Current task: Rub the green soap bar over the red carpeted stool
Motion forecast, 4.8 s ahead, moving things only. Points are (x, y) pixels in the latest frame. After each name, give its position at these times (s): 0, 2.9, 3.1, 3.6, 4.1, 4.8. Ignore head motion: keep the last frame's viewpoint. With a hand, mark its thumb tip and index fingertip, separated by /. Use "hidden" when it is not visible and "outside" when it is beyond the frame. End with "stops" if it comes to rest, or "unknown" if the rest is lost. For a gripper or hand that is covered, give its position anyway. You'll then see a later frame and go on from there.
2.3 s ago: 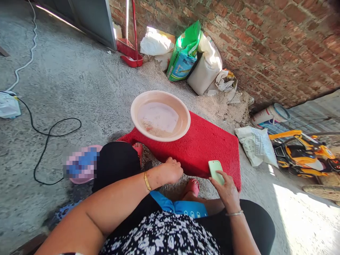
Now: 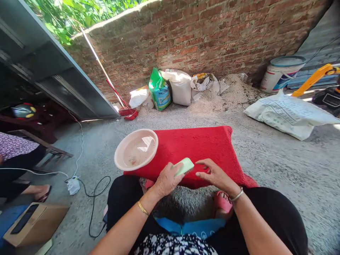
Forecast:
pale green soap bar: (183, 167) (203, 139) (203, 135) (216, 143) (173, 138) (174, 145)
left hand: (180, 173)/(181, 163) (211, 143)/(203, 138) (208, 139)/(201, 134) (218, 148)/(214, 141) (180, 140)/(174, 138) (181, 148)/(174, 144)
right hand: (198, 172)/(197, 166) (225, 160)/(233, 157) stops

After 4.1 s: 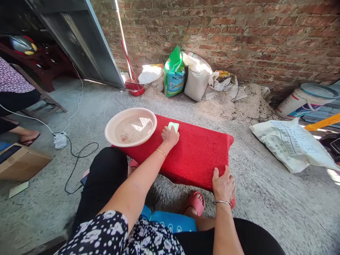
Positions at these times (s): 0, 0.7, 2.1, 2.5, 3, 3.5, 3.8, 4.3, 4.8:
pale green soap bar: (173, 129) (171, 136) (169, 148) (169, 148) (185, 163) (171, 152) (176, 153) (182, 159) (168, 149)
left hand: (179, 133)/(173, 128) (177, 142)/(171, 135) (172, 156)/(168, 147) (171, 156)/(168, 147) (185, 172)/(183, 159) (174, 160)/(170, 150) (177, 161)/(175, 151) (183, 167)/(180, 155) (170, 157)/(167, 147)

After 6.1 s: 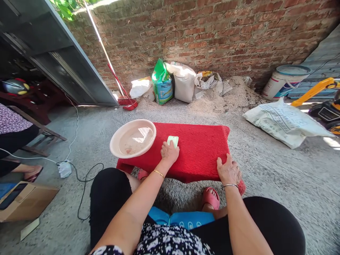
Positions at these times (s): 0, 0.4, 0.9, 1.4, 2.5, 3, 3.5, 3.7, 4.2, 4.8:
pale green soap bar: (172, 143) (179, 142) (194, 147) (180, 137) (169, 131) (193, 135) (182, 132) (192, 134) (164, 142) (184, 145)
left hand: (178, 148)/(172, 142) (183, 148)/(178, 142) (196, 153)/(191, 146) (184, 143)/(178, 137) (174, 134)/(169, 131) (195, 141)/(192, 133) (186, 137)/(181, 132) (194, 142)/(191, 133) (167, 147)/(163, 140) (187, 150)/(182, 143)

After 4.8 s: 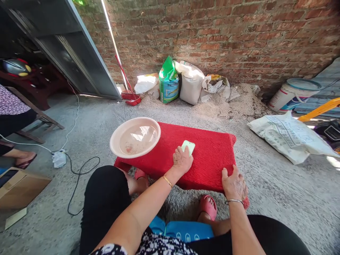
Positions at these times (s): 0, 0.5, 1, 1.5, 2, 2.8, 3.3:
pale green soap bar: (187, 149) (181, 144) (171, 146) (170, 145) (174, 147) (181, 145) (194, 150)
left hand: (190, 155)/(185, 147) (184, 151)/(180, 142) (175, 152)/(171, 144) (173, 150)/(169, 142) (176, 151)/(173, 145) (183, 149)/(180, 143) (195, 156)/(191, 148)

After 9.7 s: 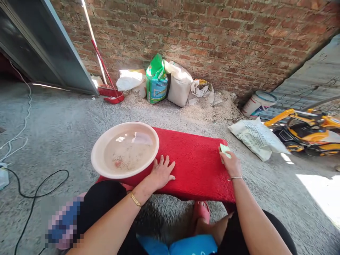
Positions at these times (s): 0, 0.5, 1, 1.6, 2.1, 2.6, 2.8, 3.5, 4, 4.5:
pale green soap bar: hidden (216, 152) (216, 149) (209, 148) (190, 148) (204, 156) (222, 163) (220, 164) (205, 161) (211, 164)

